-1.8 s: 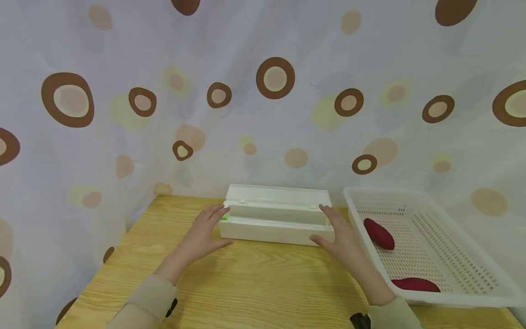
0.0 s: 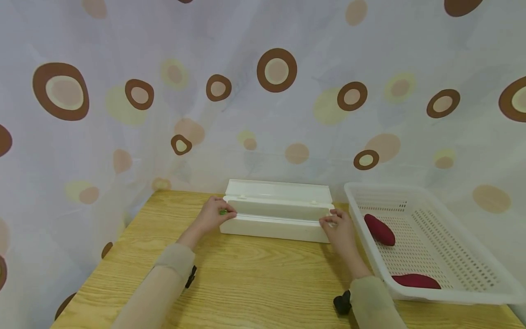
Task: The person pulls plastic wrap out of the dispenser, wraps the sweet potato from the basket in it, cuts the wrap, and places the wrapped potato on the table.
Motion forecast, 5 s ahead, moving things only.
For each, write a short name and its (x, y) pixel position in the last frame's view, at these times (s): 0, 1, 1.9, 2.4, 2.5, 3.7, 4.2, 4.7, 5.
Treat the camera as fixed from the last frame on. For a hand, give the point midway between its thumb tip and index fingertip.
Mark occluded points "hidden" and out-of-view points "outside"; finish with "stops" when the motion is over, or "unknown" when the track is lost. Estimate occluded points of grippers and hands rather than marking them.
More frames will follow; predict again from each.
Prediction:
clear plastic wrap: (277, 218) (278, 215) (278, 215) (277, 211) (278, 210) (278, 205) stops
left hand: (243, 212) (245, 207) (244, 206) (243, 202) (243, 201) (243, 192) (242, 190) (243, 186) (242, 184)
right hand: (325, 218) (326, 213) (326, 213) (327, 208) (327, 207) (329, 197) (329, 194) (332, 196) (334, 195)

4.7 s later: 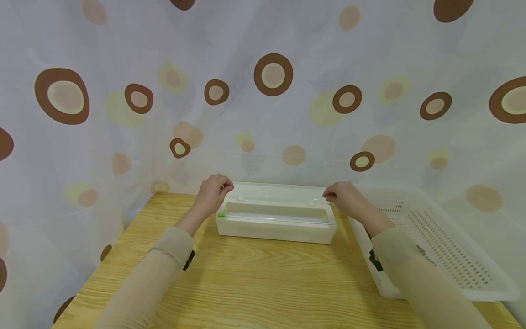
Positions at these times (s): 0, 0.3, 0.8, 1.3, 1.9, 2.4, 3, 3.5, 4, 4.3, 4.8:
clear plastic wrap: (276, 204) (277, 203) (277, 200) (277, 197) (276, 193) (276, 190) (275, 187) (276, 184) stops
left hand: (241, 187) (240, 185) (239, 182) (238, 178) (237, 173) (235, 169) (234, 164) (233, 159) (234, 155) (234, 153) (233, 150)
right hand: (328, 197) (330, 196) (331, 189) (331, 185) (331, 179) (332, 174) (333, 169) (333, 164) (335, 161) (335, 158) (335, 156)

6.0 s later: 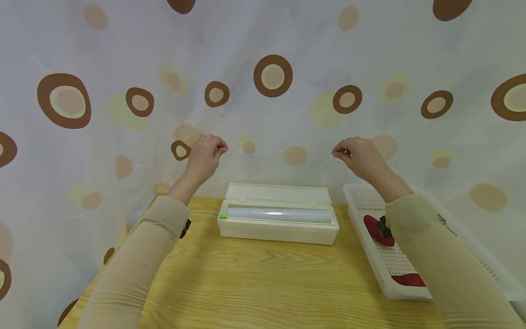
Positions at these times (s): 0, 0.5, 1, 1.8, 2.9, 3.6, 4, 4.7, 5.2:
left hand: (234, 150) (234, 150) (234, 150) (233, 149) (233, 148) (233, 146) (232, 143) stops
right hand: (337, 156) (337, 155) (337, 155) (336, 155) (337, 154) (338, 151) (338, 149) (340, 143) (342, 145)

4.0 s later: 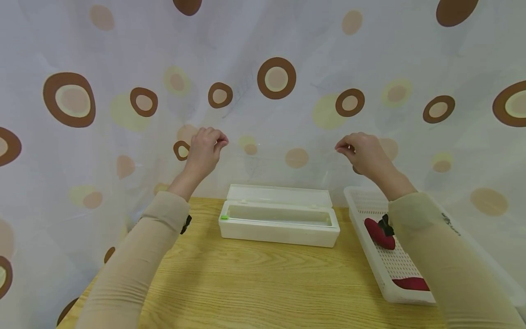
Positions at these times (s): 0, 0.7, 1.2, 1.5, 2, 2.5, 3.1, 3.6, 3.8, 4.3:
clear plastic wrap: (280, 181) (281, 178) (282, 178) (283, 180) (283, 184) (283, 193) (283, 208) (282, 222) (281, 227) (279, 238)
left hand: (235, 144) (235, 139) (236, 140) (235, 144) (233, 151) (228, 167) (223, 193) (218, 221) (216, 231) (215, 248)
right hand: (340, 151) (343, 146) (344, 148) (346, 151) (351, 160) (354, 176) (362, 203) (364, 222) (363, 231) (357, 250)

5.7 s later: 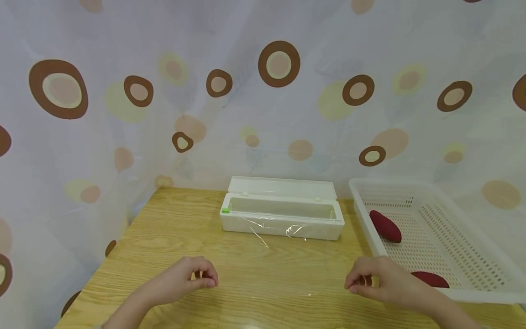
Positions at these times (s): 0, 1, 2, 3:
right hand: (352, 285) (344, 297) (338, 295) (369, 269)

